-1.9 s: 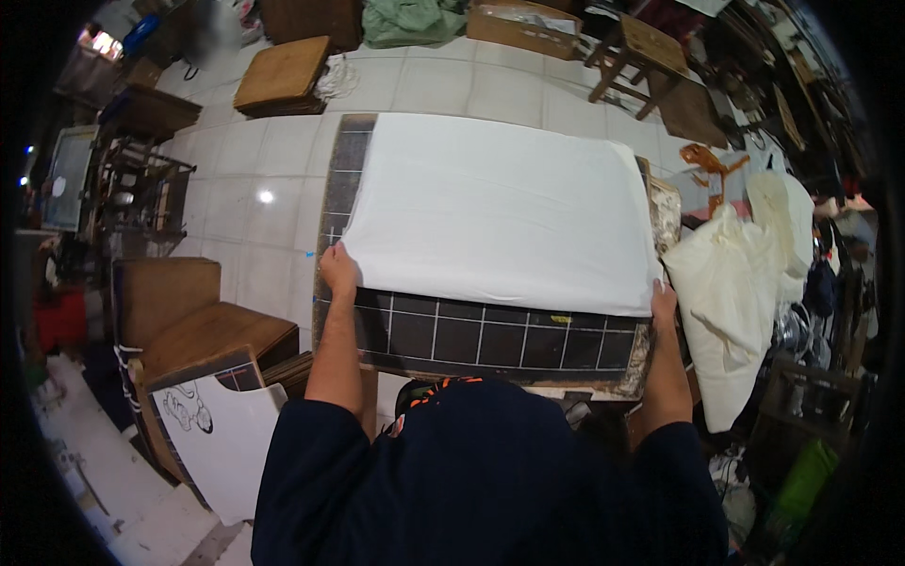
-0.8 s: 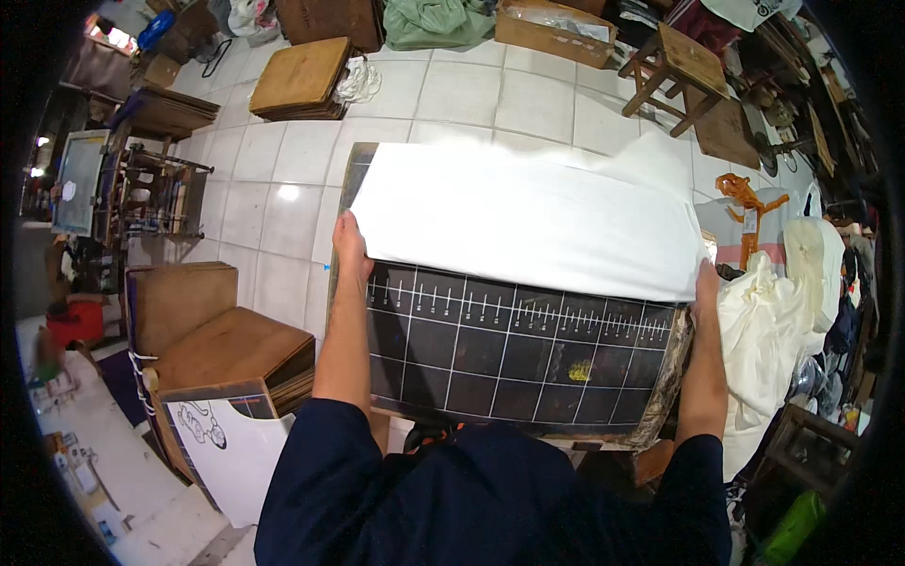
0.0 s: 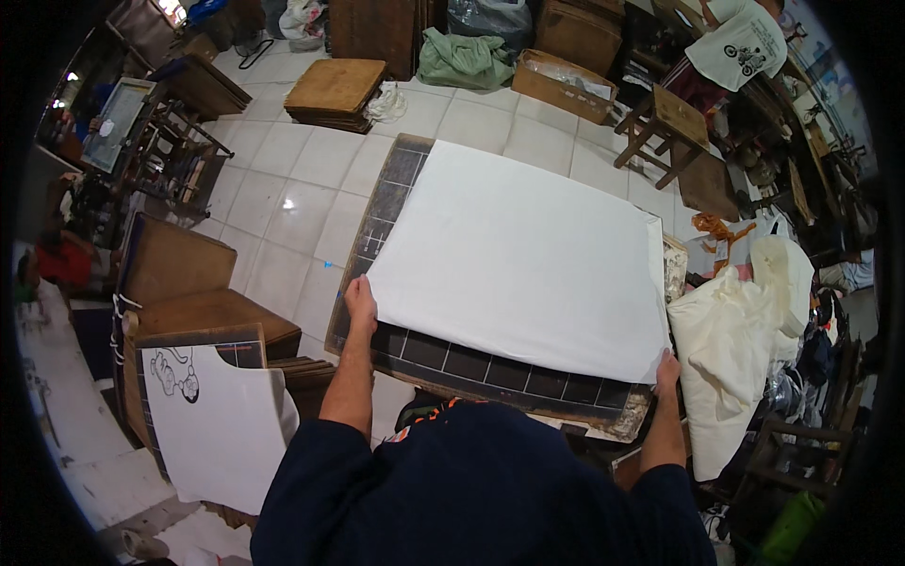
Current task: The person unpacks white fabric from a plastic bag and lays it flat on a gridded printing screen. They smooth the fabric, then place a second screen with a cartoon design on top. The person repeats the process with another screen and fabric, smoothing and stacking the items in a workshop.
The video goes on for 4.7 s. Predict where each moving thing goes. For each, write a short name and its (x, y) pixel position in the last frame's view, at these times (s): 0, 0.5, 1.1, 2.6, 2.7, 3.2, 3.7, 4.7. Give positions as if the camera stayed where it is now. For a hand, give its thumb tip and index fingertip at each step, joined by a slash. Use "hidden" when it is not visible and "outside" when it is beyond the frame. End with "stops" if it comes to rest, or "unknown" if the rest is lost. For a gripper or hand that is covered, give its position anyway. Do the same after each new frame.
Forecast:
plain white fabric panel: (520, 258) (513, 275) (508, 284) (517, 294) (520, 293) (514, 293) (521, 298) (513, 294)
left hand: (363, 275)/(372, 279) (351, 308)/(361, 311) (348, 332)/(358, 337) (348, 339)/(353, 343) (350, 340)/(352, 344) (355, 345)/(353, 351) (351, 344)/(346, 356) (380, 369)/(384, 367)
right hand: (666, 347)/(659, 356) (658, 367)/(650, 375) (654, 376)/(650, 382) (655, 384)/(646, 393) (655, 383)/(646, 393) (653, 386)/(645, 395) (643, 389)/(638, 401) (633, 413)/(631, 420)

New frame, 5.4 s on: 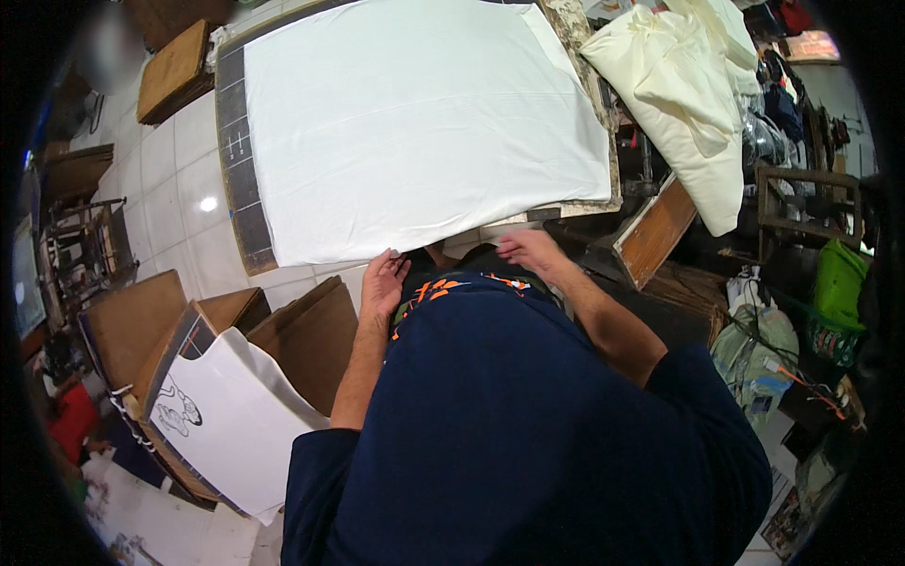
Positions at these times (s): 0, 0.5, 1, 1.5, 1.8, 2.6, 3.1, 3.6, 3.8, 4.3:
plain white fabric panel: (417, 125) (422, 138) (424, 126) (412, 111) (403, 114) (393, 87) (368, 83) (367, 89) (365, 86) (377, 91)
left hand: (387, 253)/(389, 251) (381, 256)/(384, 260) (344, 248)/(345, 250) (257, 264)/(271, 268) (260, 270)/(267, 272) (290, 87)/(263, 79) (282, 46)/(259, 40) (298, 46)/(279, 35) (300, 44)/(284, 32) (321, 41)/(302, 28)
right hand: (511, 229)/(502, 241) (495, 203)/(488, 205) (534, 208)/(534, 215) (579, 126)/(593, 119) (577, 107)/(584, 111) (373, 24)/(376, 23) (303, 25)/(309, 22) (303, 31)/(305, 24) (302, 23)/(305, 17) (323, 21)/(321, 3)

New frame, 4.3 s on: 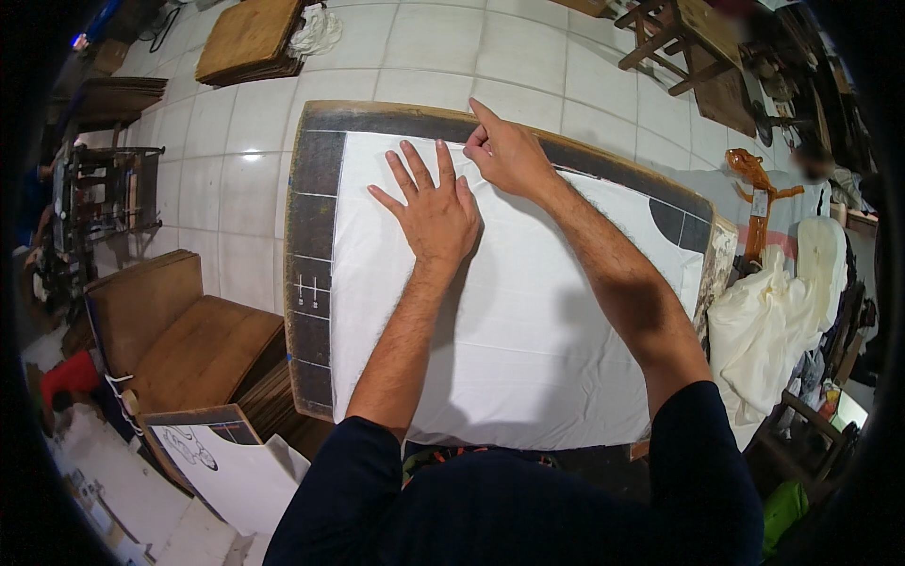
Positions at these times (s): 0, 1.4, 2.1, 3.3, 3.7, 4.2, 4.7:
plain white fabric panel: (506, 294) (521, 299) (522, 304) (503, 305) stops
left hand: (459, 181)/(438, 144) (555, 206)/(538, 167) (609, 227)/(580, 182) (568, 226)/(563, 183) (382, 165)/(350, 132) (354, 317)/(318, 295) (355, 426)/(323, 419)
right hand: (472, 151)/(476, 108) (570, 179)/(576, 142) (605, 196)/(613, 161) (628, 231)/(637, 201) (624, 234)/(639, 201) (578, 274)/(598, 239) (580, 237)/(598, 203)

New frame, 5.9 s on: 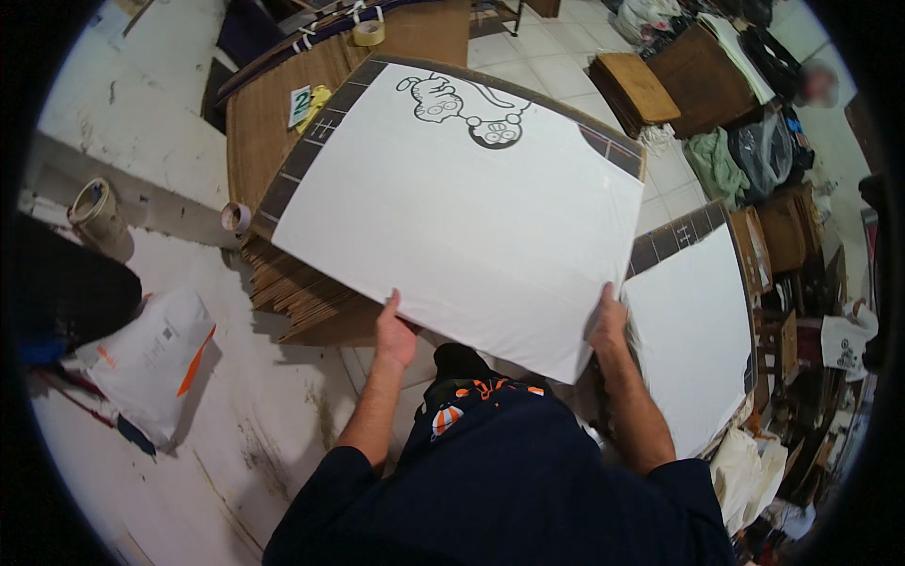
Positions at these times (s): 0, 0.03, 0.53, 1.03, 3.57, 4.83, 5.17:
gridded board with cartoon-printed fabric: (460, 209) (468, 209) (569, 260) (585, 305) (256, 195) (92, 204) (102, 218)
left hand: (397, 292)/(408, 285) (390, 289)/(403, 282) (405, 252)/(421, 248) (388, 229)/(412, 223) (168, 352)/(170, 337) (107, 297)/(119, 292) (198, 319)/(184, 318)
right hand: (608, 282)/(596, 290) (619, 288)/(607, 295) (667, 414)/(652, 401) (642, 443)/(653, 434) unknown

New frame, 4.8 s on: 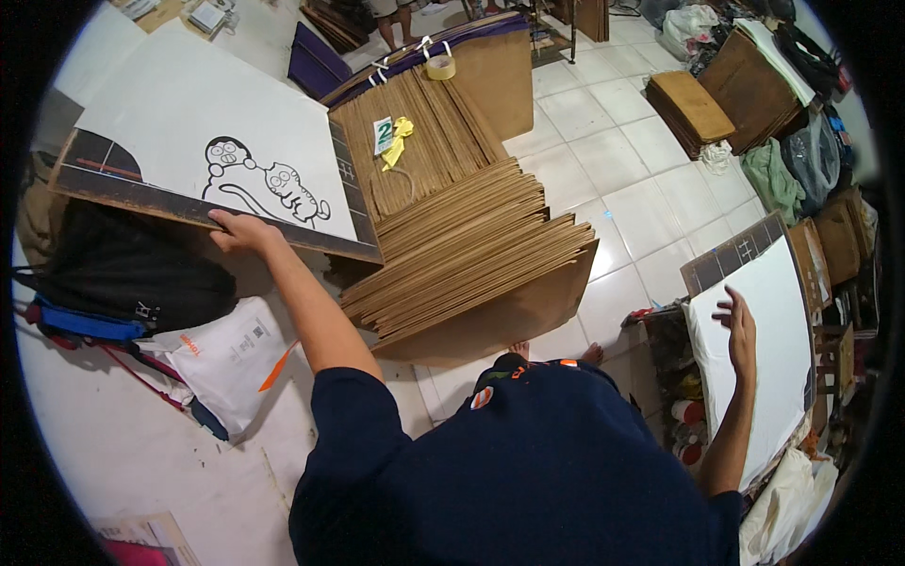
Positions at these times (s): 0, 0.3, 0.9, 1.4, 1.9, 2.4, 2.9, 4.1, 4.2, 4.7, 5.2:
plain white fabric panel: (764, 354) (764, 354) (764, 354) (748, 365) (744, 364) (750, 371) (761, 376) (779, 370) (779, 371) (789, 372) (768, 372)
left hand: (211, 213)/(223, 214) (292, 251)/(279, 248) (684, 310)/(682, 287) (664, 316)/(665, 313) (674, 337)/(672, 339) (682, 346)/(677, 345) (673, 360)/(662, 357) (799, 396)/(812, 375) (798, 396)/(810, 374) (793, 428)/(804, 417) (774, 401)/(787, 390)
right hand: (738, 299)/(725, 288) (701, 368)/(691, 366) (697, 404)/(720, 393) (693, 470)/(690, 468) (711, 451)/(703, 455) (703, 432)/(691, 435) (732, 443)/(724, 444) (807, 410)/(807, 416) (809, 409)/(807, 414) (812, 423)/(818, 418) (784, 433)/(792, 440)

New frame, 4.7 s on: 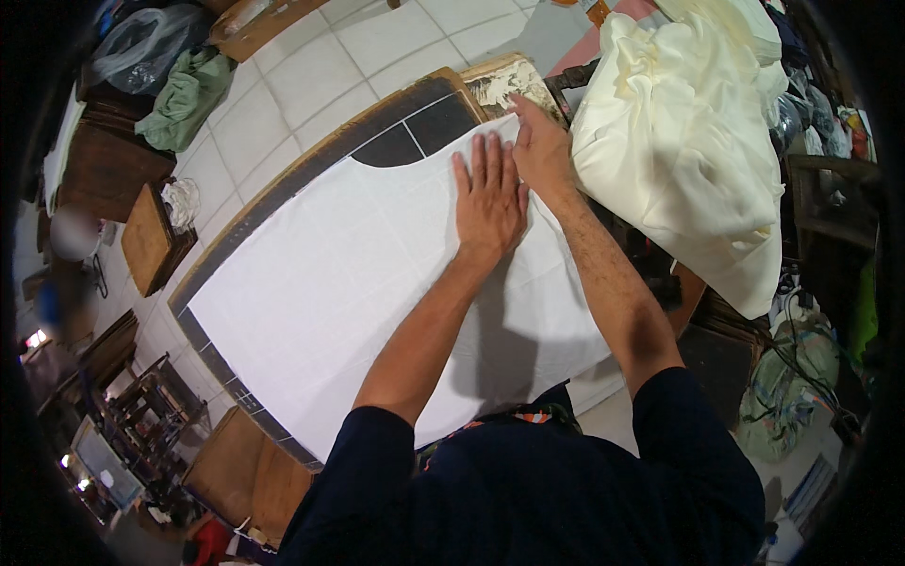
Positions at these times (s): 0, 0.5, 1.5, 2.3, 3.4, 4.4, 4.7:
plain white fabric panel: (396, 290) (405, 307) stops
dark wooden board: (711, 361) (711, 361) (711, 361) (711, 361) (655, 413) (628, 433) (624, 443)
dark wooden board with chipped streak: hidden hidden hidden hidden (715, 371) (656, 405) (649, 410)
left hand: (526, 185)/(509, 145) (457, 282)/(438, 245) (478, 382)/(465, 362) (530, 365)/(516, 348) (637, 412)/(636, 407) (622, 413)/(617, 392) (614, 408)/(603, 391)
right hand: (528, 119)/(518, 96) (531, 220)/(554, 180) (644, 373)/(671, 361) (718, 369)/(737, 365) (719, 391)/(735, 380) (646, 438)/(650, 427) (699, 403)/(712, 397)

